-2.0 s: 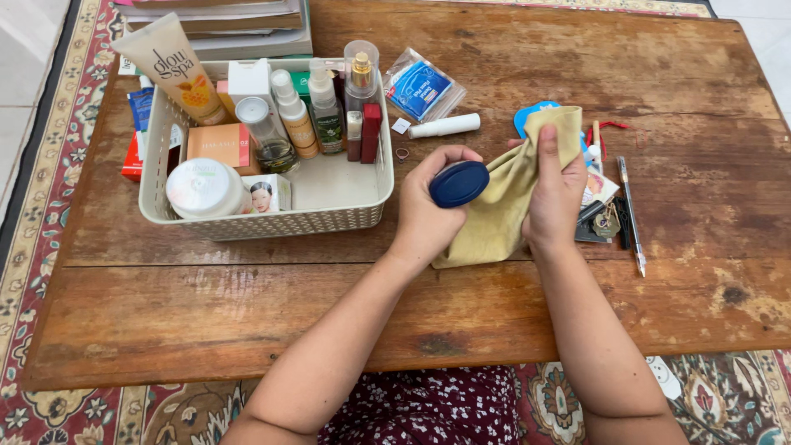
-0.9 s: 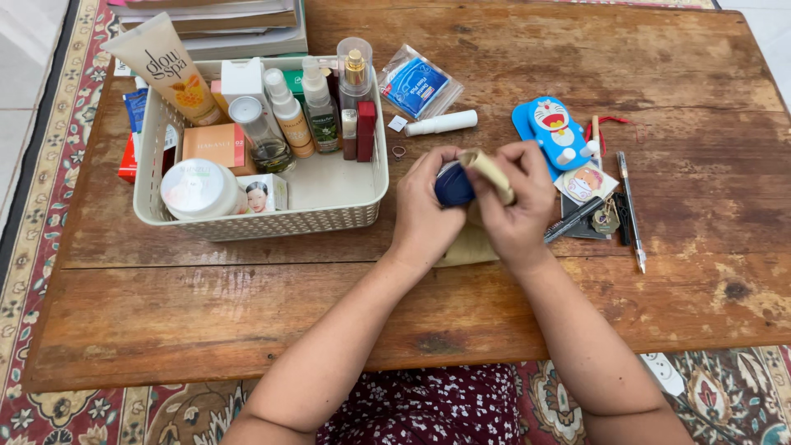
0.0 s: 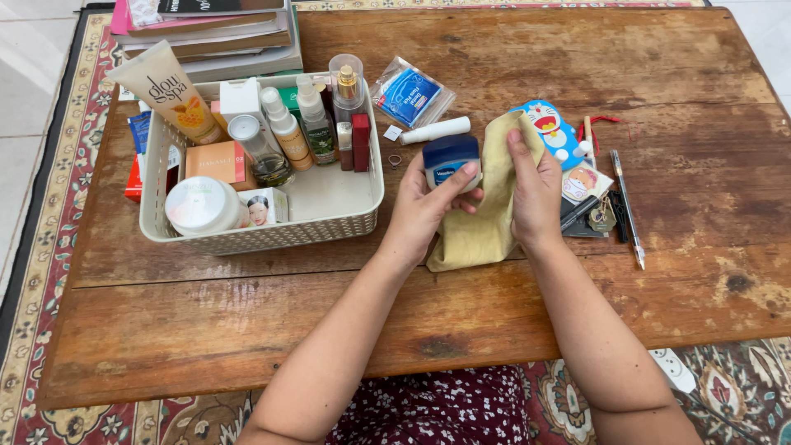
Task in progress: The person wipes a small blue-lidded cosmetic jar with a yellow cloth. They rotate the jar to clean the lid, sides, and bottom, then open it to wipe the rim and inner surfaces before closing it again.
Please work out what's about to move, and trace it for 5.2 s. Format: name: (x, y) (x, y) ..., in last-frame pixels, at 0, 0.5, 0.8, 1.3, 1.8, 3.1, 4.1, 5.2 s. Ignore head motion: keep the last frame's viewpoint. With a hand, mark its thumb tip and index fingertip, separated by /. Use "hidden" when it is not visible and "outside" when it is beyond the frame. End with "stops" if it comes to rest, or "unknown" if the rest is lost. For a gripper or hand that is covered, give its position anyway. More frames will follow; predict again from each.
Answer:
small blue-lidded Vaseline jar: (452, 164) (452, 167) (455, 173) (457, 169) (456, 169) (464, 174) (470, 172) (476, 179)
yellow cloth: (489, 200) (491, 199) (478, 223) (485, 221) (482, 213) (488, 217) stops
left hand: (469, 169)/(462, 155) (471, 166)/(464, 161) (476, 191)/(458, 150) (476, 182)/(457, 137) (469, 191)/(453, 131) (479, 201)/(466, 136) (478, 196)/(469, 140) (472, 197)/(476, 150)
right hand: (517, 135)/(503, 133) (528, 132)/(511, 132) (474, 178)/(470, 156) (477, 187)/(477, 163) (477, 166)/(473, 151) (482, 168)/(477, 149) (487, 177)/(476, 138) (494, 160)/(528, 136)

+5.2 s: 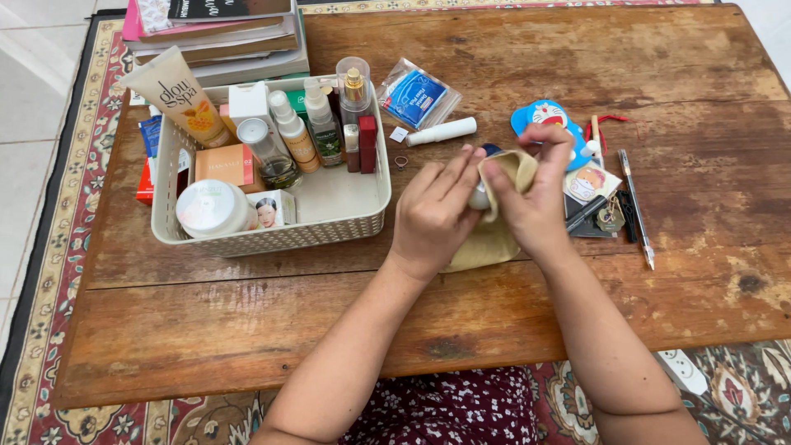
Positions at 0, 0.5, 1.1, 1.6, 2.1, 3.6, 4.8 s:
small blue-lidded Vaseline jar: (482, 179) (483, 183) (459, 152) (466, 165) (469, 178) (454, 179) (458, 189)
yellow cloth: (492, 220) (496, 224) (488, 219) (500, 212) (492, 231) (482, 234) (498, 236)
left hand: (478, 197)/(481, 150) (484, 212)/(484, 154) (466, 164)/(467, 155) (445, 155)/(469, 154) (448, 169)/(469, 168) (438, 176)/(451, 153) (431, 154)/(457, 161)
right hand: (499, 160)/(533, 135) (504, 174)/(490, 166) (496, 158)/(497, 153) (528, 140)/(514, 132) (481, 186)/(462, 163) (469, 196)/(471, 155) (516, 178)/(474, 167)

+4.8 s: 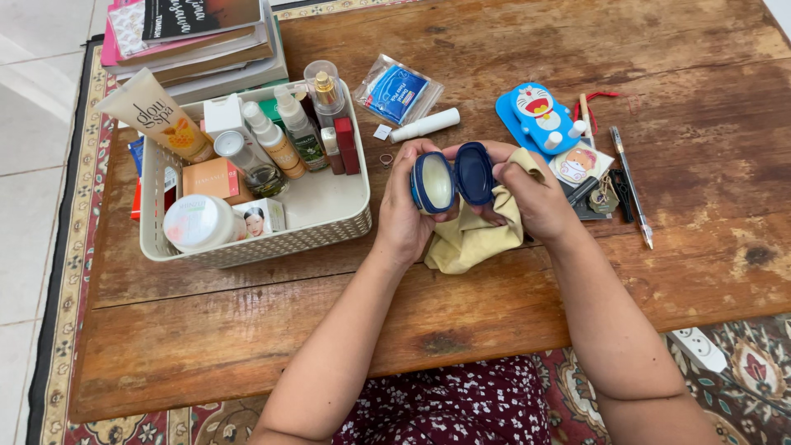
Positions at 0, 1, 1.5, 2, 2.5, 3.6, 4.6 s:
yellow cloth: (482, 227) (484, 226) (503, 202) (482, 213) (479, 214) (484, 218) (492, 205)
left hand: (407, 149)/(435, 153) (404, 149)/(429, 153) (410, 152)/(430, 158) (426, 157)/(434, 159) (446, 170)/(444, 164) (459, 186)/(437, 165) (452, 186)/(433, 166)
right hand: (495, 166)/(453, 158) (498, 164)/(463, 155) (582, 107)/(531, 120) (493, 178)/(488, 159) (468, 168)/(472, 153) (474, 169)/(480, 162) (515, 135)/(519, 127)

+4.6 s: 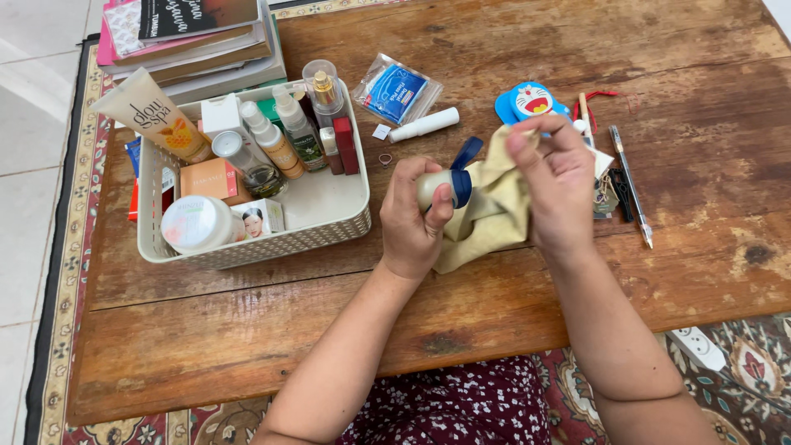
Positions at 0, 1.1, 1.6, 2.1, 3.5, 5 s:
small blue-lidded Vaseline jar: (444, 189) (429, 178) (438, 176) (431, 163) (450, 164) (431, 159)
yellow cloth: (492, 206) (468, 214) (461, 226) (474, 206) (476, 217) (478, 196)
left hand: (452, 187)/(433, 167) (428, 169)/(412, 158) (408, 165)/(425, 163) (397, 158)/(413, 150) (448, 173)/(436, 142) (431, 161)/(418, 133)
right hand: (516, 136)/(519, 128) (481, 173)/(488, 157) (454, 191)/(450, 170) (483, 147)/(496, 129) (487, 150)/(491, 143) (495, 111)/(484, 111)

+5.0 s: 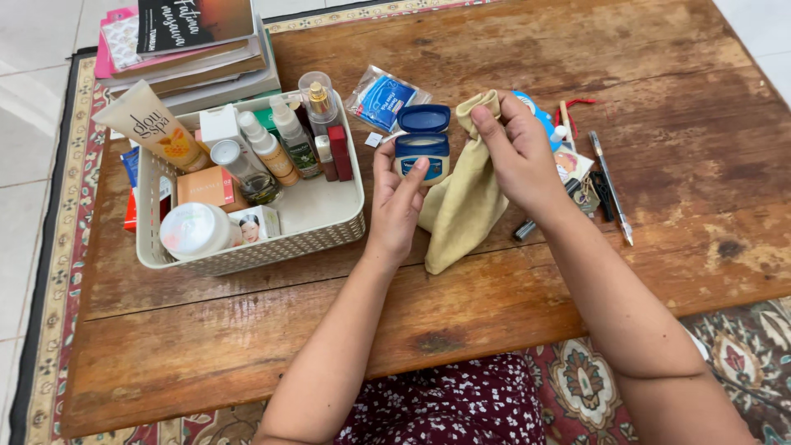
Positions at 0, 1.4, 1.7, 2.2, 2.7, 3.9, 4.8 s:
yellow cloth: (466, 193) (465, 206) (465, 206) (462, 210) stops
left hand: (421, 160)/(408, 135) (441, 171)/(406, 141) (443, 173)/(410, 144) (444, 171)/(409, 144) (446, 171)/(410, 147) (447, 171)/(411, 151) (451, 172)/(414, 154)
right hand: (481, 112)/(471, 112) (461, 158)/(461, 154) (460, 159)/(461, 157) stops

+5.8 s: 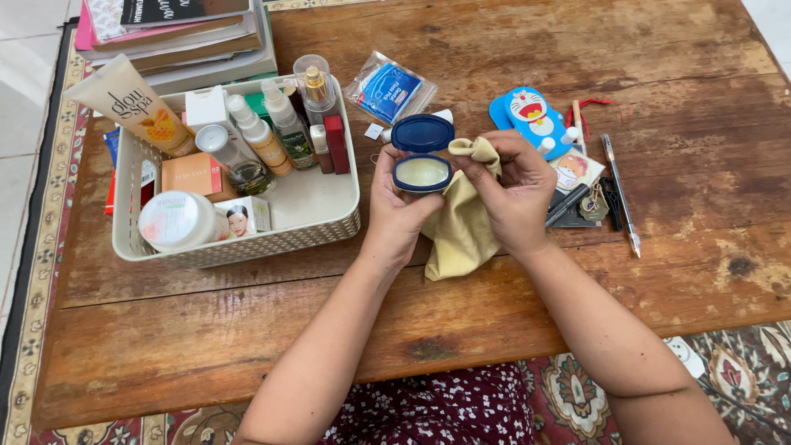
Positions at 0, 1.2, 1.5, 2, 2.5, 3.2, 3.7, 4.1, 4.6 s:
left hand: (443, 196)/(417, 152) (439, 192)/(441, 156) (436, 187)/(419, 160) (445, 190)/(431, 166) (452, 186)/(408, 156) (428, 178)/(423, 166) (401, 158)/(433, 171) (410, 159)/(440, 166) (458, 187)/(415, 148)
right hand: (463, 163)/(475, 149) (460, 172)/(455, 155) (451, 176)/(446, 156) (462, 177)/(457, 164) (456, 182)/(440, 163) (463, 171)/(457, 143) (453, 181)/(442, 154) (476, 178)/(470, 160) (470, 178)/(461, 156)

